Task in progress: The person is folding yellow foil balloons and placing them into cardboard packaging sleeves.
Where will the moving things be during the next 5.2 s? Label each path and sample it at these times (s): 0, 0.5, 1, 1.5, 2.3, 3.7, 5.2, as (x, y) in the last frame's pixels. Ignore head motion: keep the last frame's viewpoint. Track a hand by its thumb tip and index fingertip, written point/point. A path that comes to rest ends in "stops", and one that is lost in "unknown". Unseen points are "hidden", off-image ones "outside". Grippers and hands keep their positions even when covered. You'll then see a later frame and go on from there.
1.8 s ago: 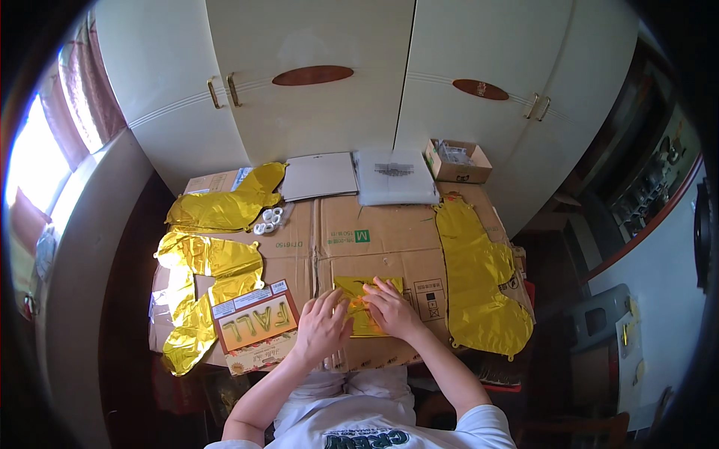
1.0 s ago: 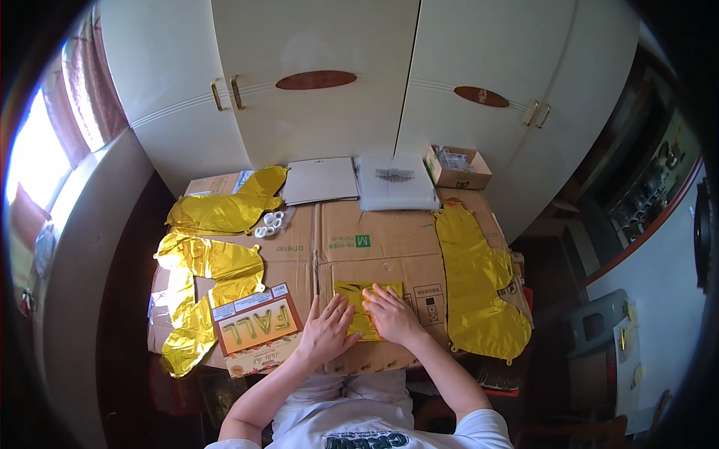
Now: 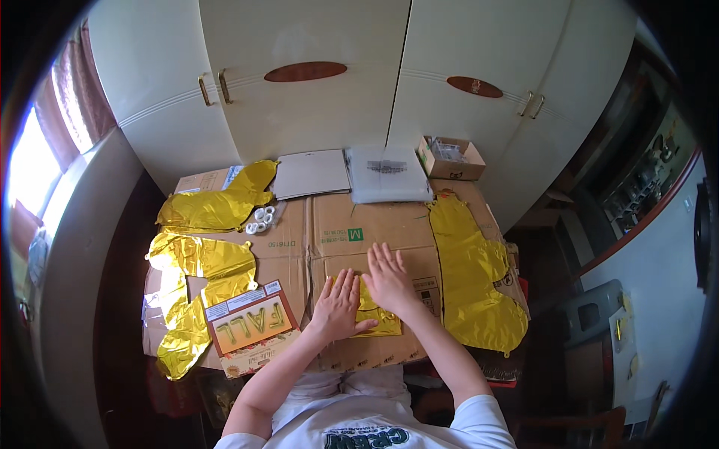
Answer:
folded gold foil balloon: (366, 305) (366, 308) (363, 307) (363, 308) (361, 334) (357, 317) (243, 314)
left hand: (376, 321)/(353, 276) (373, 327)/(349, 277) (353, 309)/(338, 276) (351, 316)/(337, 277) (353, 351)/(339, 306) (327, 321)/(331, 312) (219, 315)/(217, 313)

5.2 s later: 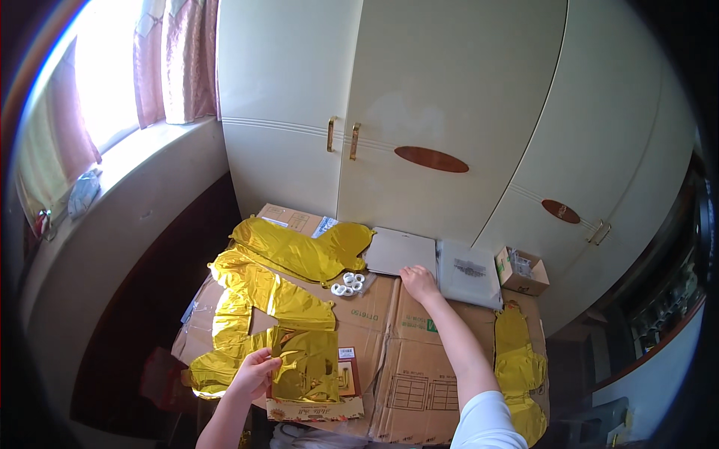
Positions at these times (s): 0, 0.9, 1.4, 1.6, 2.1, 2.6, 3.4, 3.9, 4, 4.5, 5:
folded gold foil balloon: (304, 365) (376, 375) (405, 407) (404, 407) (404, 401) (408, 404) (406, 406) (405, 403) (405, 404) (404, 403) (402, 418)
grey cardboard backing card: (400, 253) (413, 395) (406, 401) (406, 401) (406, 401) (410, 402) (420, 406) stops
left hand: (278, 358)/(277, 355) (363, 353)/(369, 350) (407, 386)/(408, 384) (408, 387)/(410, 385) (403, 380)/(402, 370) (404, 422)/(404, 384) (404, 424)/(402, 385) (402, 422)/(402, 385) (401, 424)/(401, 386) (395, 429)/(393, 380) (392, 437)/(395, 393)
right hand: (405, 276)/(403, 273) (410, 429)/(408, 422) (438, 403)/(445, 386) (433, 381)/(437, 363) (427, 379)/(426, 369) (425, 380)/(428, 365) (414, 408)/(418, 385) (402, 423)/(415, 388) (402, 424)/(415, 387) (401, 426)/(415, 387) (403, 444)/(403, 422)

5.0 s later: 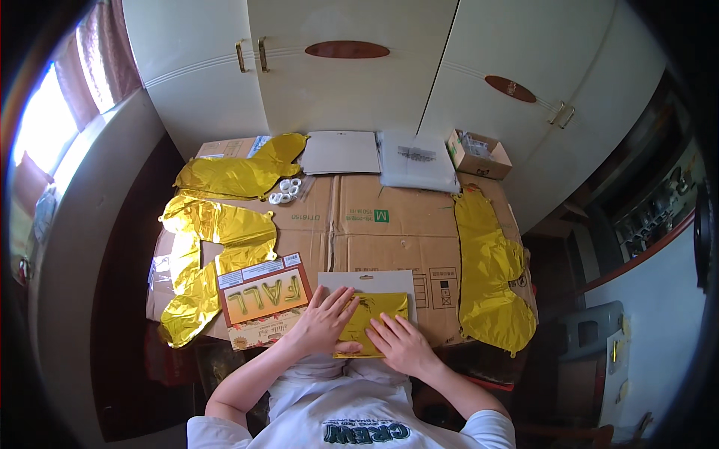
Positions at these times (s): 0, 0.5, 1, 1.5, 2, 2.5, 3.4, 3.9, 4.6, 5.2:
folded gold foil balloon: (368, 324) (378, 313) (378, 316) (376, 319) (391, 298) (382, 298) (377, 294) (378, 295) (375, 258) (375, 255)
printed FALL packaging card: (267, 301) (267, 301) (267, 301) (267, 301) (267, 301) (267, 301) (267, 301) (265, 306) (378, 323) (377, 313)
left hand: (361, 347)/(354, 296) (323, 318)/(350, 298) (347, 314)/(358, 304) (341, 316)/(356, 305) (379, 272)/(390, 250) (402, 277)/(414, 263) (355, 301)/(362, 279) (290, 358)/(277, 307) (383, 357)/(394, 332) (400, 339)/(394, 301)
right hand: (378, 355)/(371, 329) (404, 327)/(389, 320) (400, 326)/(387, 319) (397, 332)/(382, 324) (406, 313)/(396, 300) (381, 354)/(373, 342) (385, 312)/(382, 291) (386, 304)/(367, 272) (377, 238)/(377, 237) (378, 243)/(374, 235)

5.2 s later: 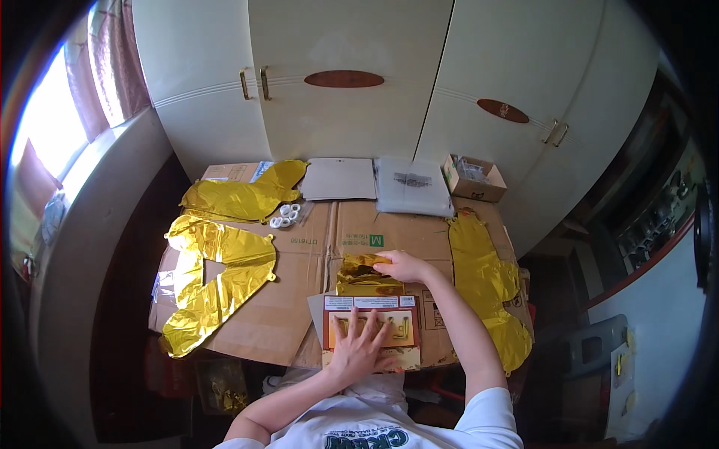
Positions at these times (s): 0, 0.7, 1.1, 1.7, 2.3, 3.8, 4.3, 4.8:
folded gold foil balloon: (370, 278) (367, 286) (371, 307) (371, 308) (376, 307) (365, 316) stops
printed FALL packaging card: (371, 333) (370, 327) (371, 330) (370, 330) (370, 330) (370, 330) (370, 331) (361, 355)
left hand: (394, 359)/(388, 322) (393, 353)/(386, 314) (394, 353)/(378, 333) (374, 344)/(366, 341) (375, 317)/(369, 292) (353, 317)/(347, 288) (355, 376)/(353, 340) (330, 392)/(342, 378)
right hand: (373, 267)/(370, 259) (382, 285)/(374, 277) (385, 319)/(374, 313) (382, 324)/(372, 314) (374, 335)/(378, 322) (375, 315)/(377, 287) (372, 316)/(363, 296) (369, 315)/(363, 294)

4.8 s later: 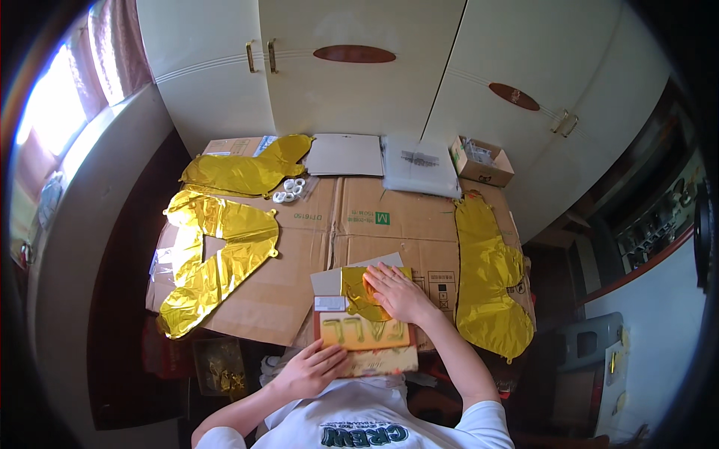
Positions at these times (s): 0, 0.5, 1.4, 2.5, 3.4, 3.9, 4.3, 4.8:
folded gold foil balloon: (372, 294) (375, 297) (376, 297) (379, 298) (370, 272) (366, 301) (368, 299) (372, 299)
printed FALL packaging card: (365, 336) (260, 294) stops
left hand: (332, 373)/(345, 359) (240, 342)/(244, 326) unknown
right hand: (374, 295)/(368, 273) (375, 297)/(362, 279) (375, 300)/(366, 278) (395, 279)/(395, 271) (406, 268)/(402, 262) (401, 321)/(395, 315) (408, 290)/(404, 289) (405, 286)/(401, 277)

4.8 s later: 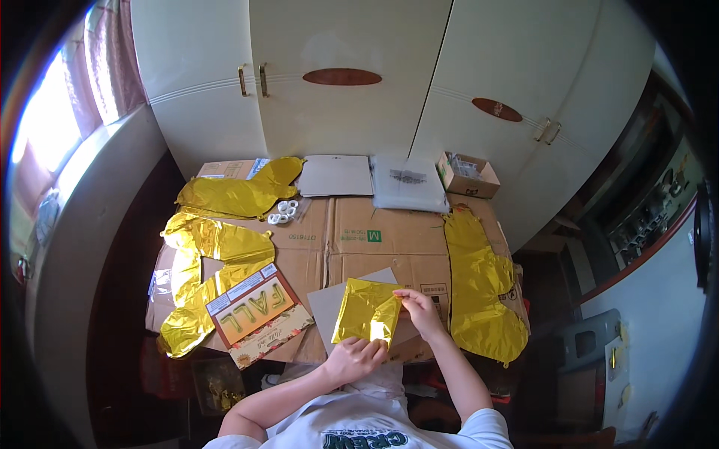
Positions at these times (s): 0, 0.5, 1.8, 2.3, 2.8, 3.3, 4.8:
folded gold foil balloon: (367, 313) (374, 324) (368, 321) (368, 323) (367, 321) (368, 321) (361, 339)
grey cardboard backing card: (361, 318) (361, 318) (368, 316) (361, 318) (362, 317) (360, 317) (363, 332)
left hand: (377, 353)/(379, 346) (368, 300)/(366, 280) (336, 314)/(310, 285) (335, 322)/(323, 289) (378, 340)/(363, 306) (383, 344)/(363, 305) (355, 385)/(359, 380)
right hand: (398, 300)/(394, 291) (386, 296)/(389, 286) (385, 286)/(390, 276) (384, 291)/(392, 278) (383, 291)/(387, 284) (375, 300)/(377, 284) (362, 337)/(378, 305)

